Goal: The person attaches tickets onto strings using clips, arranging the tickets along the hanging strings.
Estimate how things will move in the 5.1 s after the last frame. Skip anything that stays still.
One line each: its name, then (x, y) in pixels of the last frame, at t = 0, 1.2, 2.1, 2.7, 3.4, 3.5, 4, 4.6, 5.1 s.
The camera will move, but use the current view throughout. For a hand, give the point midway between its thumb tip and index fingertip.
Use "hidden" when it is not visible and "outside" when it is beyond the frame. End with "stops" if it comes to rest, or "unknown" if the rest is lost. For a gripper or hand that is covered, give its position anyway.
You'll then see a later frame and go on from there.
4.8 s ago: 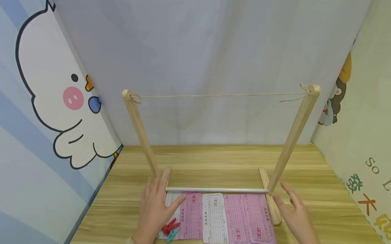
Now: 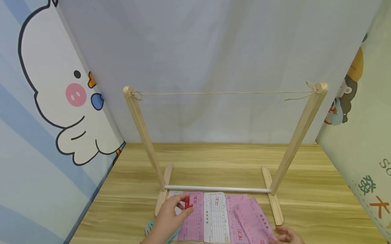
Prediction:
red plastic clip: (188, 203) (205, 193) (216, 161) (225, 145) (245, 120) (248, 115) (266, 85) (278, 78) (280, 84)
pink paper ticket: hidden (258, 218) (266, 188) (268, 169) (280, 149) (280, 145) (276, 135) (275, 127) (274, 125)
left hand: (191, 197) (204, 185) (215, 156) (224, 140) (243, 117) (246, 112) (263, 82) (277, 72) (279, 78)

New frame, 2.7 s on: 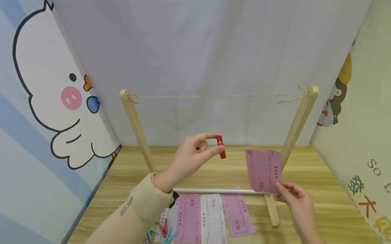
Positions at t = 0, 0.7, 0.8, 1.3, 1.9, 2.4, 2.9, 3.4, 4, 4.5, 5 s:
red plastic clip: (221, 147) (240, 122) (243, 117) (260, 88) (271, 80) (273, 87) (275, 90) (273, 94) stops
pink paper ticket: (264, 171) (275, 150) (275, 146) (271, 137) (270, 129) (269, 126) stops
left hand: (219, 142) (238, 119) (241, 114) (257, 84) (270, 75) (272, 80) (275, 83) (272, 88) (270, 88) (268, 87) (258, 96)
right hand: (269, 180) (277, 161) (277, 159) (274, 152) (273, 145) (272, 142) (272, 141) (272, 141) (273, 141) (273, 140) (284, 140)

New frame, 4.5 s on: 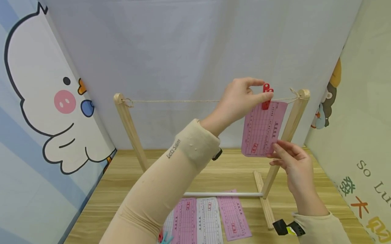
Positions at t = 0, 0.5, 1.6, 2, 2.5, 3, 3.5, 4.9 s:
left hand: (262, 90) (251, 100) (214, 150) (204, 166) (193, 182) (189, 192) (177, 202) (169, 232)
right hand: (268, 143) (278, 143) (276, 168) (266, 183) (256, 192) (244, 203) (242, 209) (239, 214)

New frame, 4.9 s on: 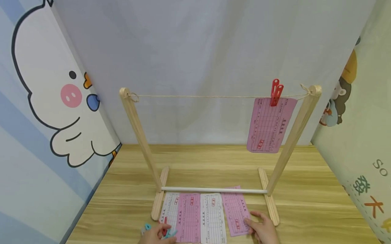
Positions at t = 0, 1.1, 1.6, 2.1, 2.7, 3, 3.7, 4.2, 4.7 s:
light blue plastic clip: (170, 235) (168, 235) (169, 233) (170, 231) (169, 231) (169, 230) (170, 225) (172, 218) (176, 214)
left hand: (173, 226) (175, 229) (176, 228) (175, 223) (174, 224) (173, 224) (173, 216) (173, 208) (177, 205)

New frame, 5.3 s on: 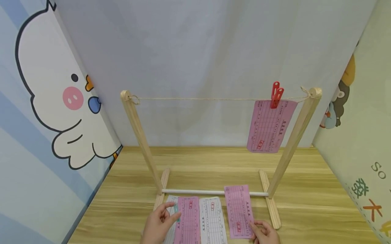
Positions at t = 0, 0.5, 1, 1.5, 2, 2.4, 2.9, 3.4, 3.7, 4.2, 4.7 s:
pink paper ticket: (239, 211) (239, 208) (239, 203) (239, 198) (238, 190) (238, 183) (237, 175) (237, 168) (236, 164) (238, 155) (237, 146)
light blue plastic clip: (175, 209) (176, 203) (179, 199) (184, 197) (184, 190) (188, 183) (195, 175) (201, 161) (205, 152) (208, 137) (214, 116)
left hand: (178, 202) (178, 196) (180, 193) (183, 188) (184, 183) (188, 177) (195, 170) (200, 157) (202, 149) (207, 133) (212, 113)
right hand: (245, 219) (247, 214) (246, 211) (245, 204) (244, 197) (244, 191) (244, 184) (242, 178) (241, 175) (243, 167) (242, 159)

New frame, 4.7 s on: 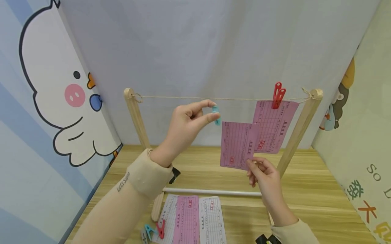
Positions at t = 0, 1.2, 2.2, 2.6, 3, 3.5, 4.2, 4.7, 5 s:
pink paper ticket: (238, 146) (237, 127) stops
light blue plastic clip: (216, 115) (237, 88) (238, 94) (236, 97) stops
left hand: (214, 113) (235, 84) (238, 89) (236, 92) (236, 93) (232, 94) (215, 99) (203, 125) (195, 136)
right hand: (242, 158) (241, 142) (242, 141) (241, 141) (241, 142) (243, 146) (243, 158) (237, 169) (234, 177)

